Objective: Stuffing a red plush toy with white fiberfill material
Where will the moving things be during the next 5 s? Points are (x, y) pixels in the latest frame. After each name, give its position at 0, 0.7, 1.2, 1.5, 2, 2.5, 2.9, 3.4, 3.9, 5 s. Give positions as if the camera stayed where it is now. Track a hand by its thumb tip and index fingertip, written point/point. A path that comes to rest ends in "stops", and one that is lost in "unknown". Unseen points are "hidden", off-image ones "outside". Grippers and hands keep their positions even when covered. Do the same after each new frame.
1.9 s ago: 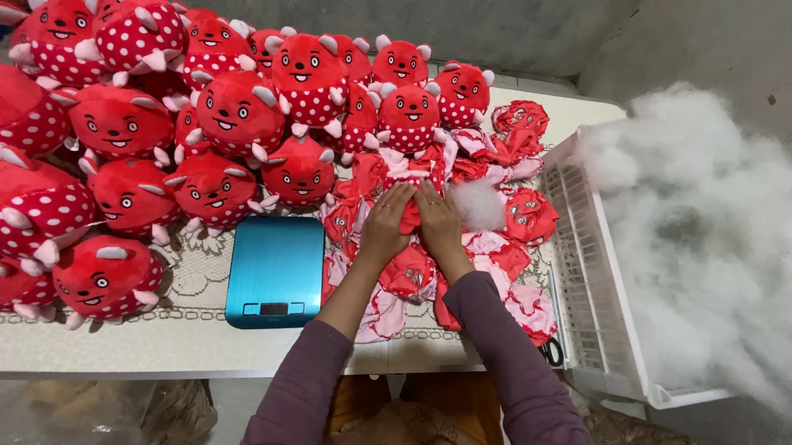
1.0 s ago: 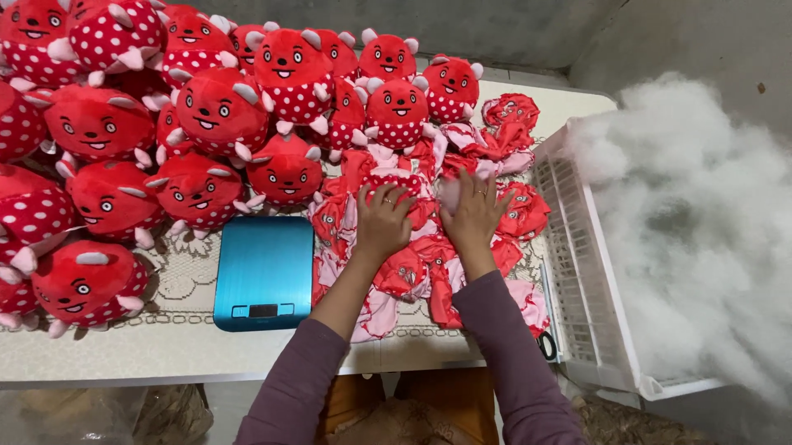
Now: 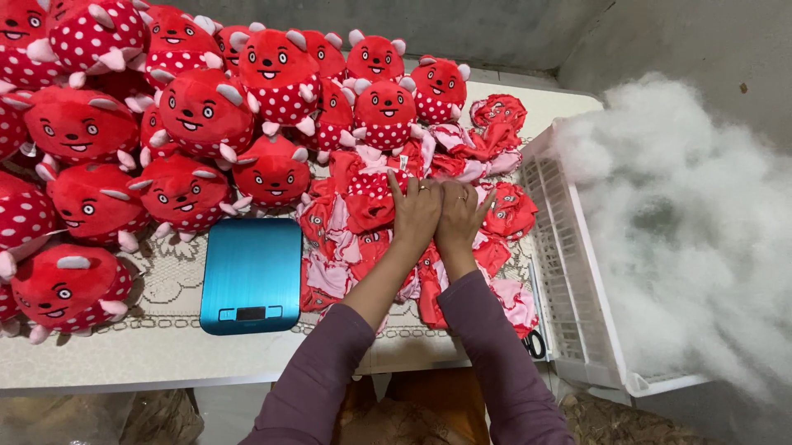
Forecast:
red polka-dot plush toy shell: (371, 200) (371, 200) (371, 200) (371, 200) (371, 200) (371, 200) (371, 200) (356, 197) (361, 197) (352, 193)
small white fiberfill tuft: hidden hidden hidden hidden hidden (400, 194) (391, 201) (392, 194) (371, 214) hidden
left hand: (435, 192)/(433, 185) (428, 200)/(426, 196) (435, 196)/(441, 178) (430, 197)/(428, 196) (427, 202)/(425, 195) (411, 191)/(391, 181) (390, 212)/(381, 189) (369, 207)/(372, 174) (375, 201)/(363, 170) (362, 195)/(356, 170)
right hand: (439, 189)/(441, 186) (455, 188)/(457, 197) (444, 189)/(447, 198) (448, 187)/(451, 195) (459, 186)/(461, 193) (419, 199)/(437, 187) (401, 201)/(407, 174) (389, 194)/(388, 185) (372, 226)/(369, 219) (372, 212)/(367, 193)

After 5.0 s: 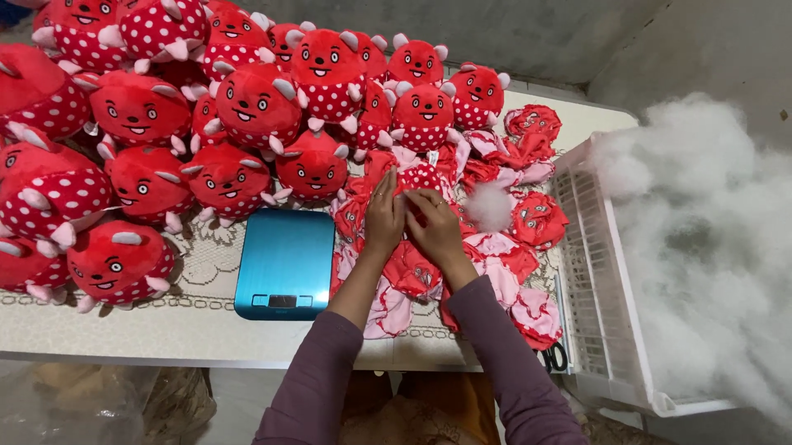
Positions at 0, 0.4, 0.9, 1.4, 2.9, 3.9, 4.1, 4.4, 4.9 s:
left hand: (398, 194)/(395, 169) (409, 203)/(413, 179) (396, 195)/(398, 172) (404, 200)/(406, 174) (412, 202)/(410, 189) (416, 213)/(415, 209) (413, 209)/(412, 185) (418, 209)/(423, 190) (414, 205)/(416, 202)
right hand: (406, 211)/(404, 192) (415, 176)/(411, 170) (403, 199)/(398, 174) (409, 203)/(402, 163) (430, 192)/(424, 170) (427, 207)/(417, 194) (428, 209)/(422, 199) (429, 207)/(421, 189) (425, 206)/(417, 185)

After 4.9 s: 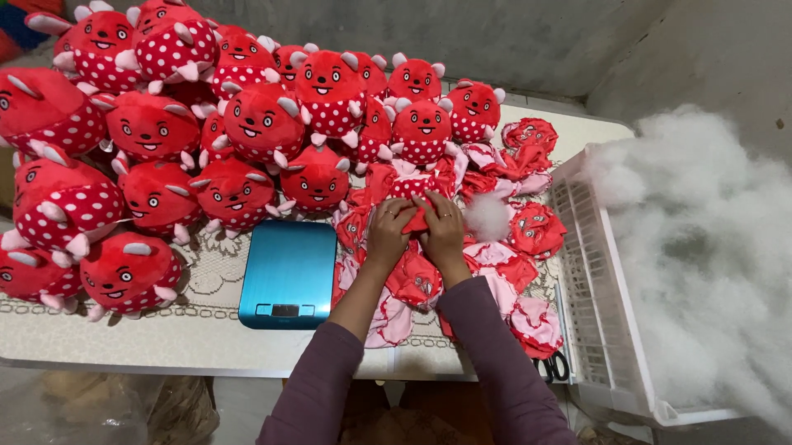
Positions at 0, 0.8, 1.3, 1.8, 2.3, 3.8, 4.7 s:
left hand: (413, 216)/(415, 212) (408, 213)/(412, 203) (412, 219)/(407, 219) (399, 212)/(407, 205) (415, 212)/(403, 217) (403, 216)/(416, 195) (404, 211)/(416, 191)
right hand: (424, 216)/(416, 196) (420, 210)/(426, 213) (426, 218)/(423, 210) (424, 220)/(419, 198) (424, 214)/(425, 211) (429, 192)/(427, 188) (435, 210)/(427, 194)

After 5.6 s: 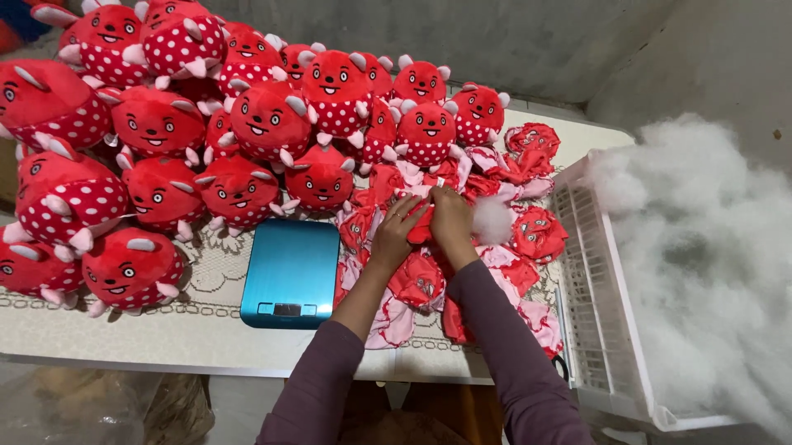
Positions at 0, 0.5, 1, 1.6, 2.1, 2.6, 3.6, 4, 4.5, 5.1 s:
red polka-dot plush toy shell: (422, 213) (423, 212) (424, 208) (421, 207) (421, 211) (422, 209) (425, 205) (423, 208) (426, 207) (447, 212)
left hand: (422, 223)/(429, 206) (428, 224)/(426, 210) (423, 217)/(429, 203) (417, 223)/(414, 215) (413, 219)/(408, 223) (413, 220)/(414, 223) (420, 224)/(424, 202) (417, 221)/(417, 223) (429, 232)/(416, 220) (432, 214)/(428, 208)
right hand: (432, 208)/(431, 202) (439, 205)/(428, 196) (437, 198)/(447, 175) (439, 225)/(425, 205) (434, 214)/(425, 202) (436, 215)/(429, 212) (432, 214)/(431, 215) (423, 215)/(425, 206) (433, 218)/(421, 197) (471, 219)/(474, 203)

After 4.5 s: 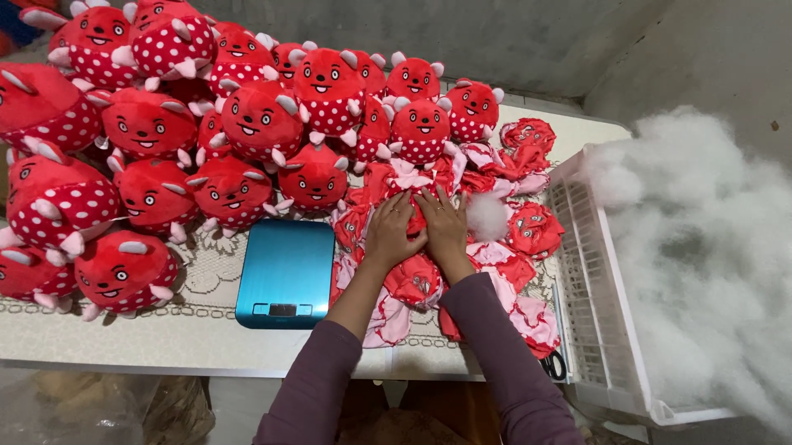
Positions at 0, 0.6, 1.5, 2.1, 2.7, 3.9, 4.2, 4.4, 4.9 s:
red polka-dot plush toy shell: (416, 205) (437, 210) (431, 209) (431, 209) (431, 209) (431, 209) (431, 209) (428, 200) (421, 197)
white fiberfill ball: (486, 216) (481, 215) (470, 213) (467, 215) hidden (487, 218) stops
left hand: (424, 230)/(411, 218) (428, 211)/(423, 205) (457, 208)/(454, 199) (455, 210)/(458, 200) (456, 207)/(465, 183) (429, 206)/(420, 198) (425, 217)/(415, 205) (414, 221)/(411, 201) (407, 215)/(406, 185)
right hand: (429, 216)/(416, 195) (467, 217)/(469, 200) (452, 211)/(451, 198) (460, 211)/(465, 200) (463, 211)/(466, 193) (454, 209)/(463, 212) (434, 209)/(443, 189) (408, 225)/(406, 202) (419, 217)/(422, 210)

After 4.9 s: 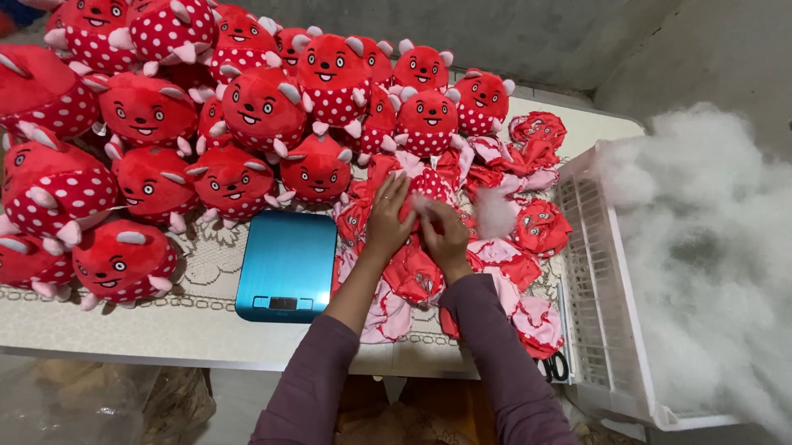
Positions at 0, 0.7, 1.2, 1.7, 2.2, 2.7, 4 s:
left hand: (410, 210)/(410, 178) (407, 210)/(415, 180) (420, 217)/(427, 192) (402, 203)/(408, 179) (416, 212)/(424, 193) (414, 211)/(413, 178) (415, 218)/(420, 184)
right hand: (423, 211)/(426, 205) (415, 214)/(419, 199) (437, 206)/(431, 187) (415, 211)/(410, 207) (433, 195)/(428, 171) (425, 195)/(429, 191) (433, 207)/(419, 185)

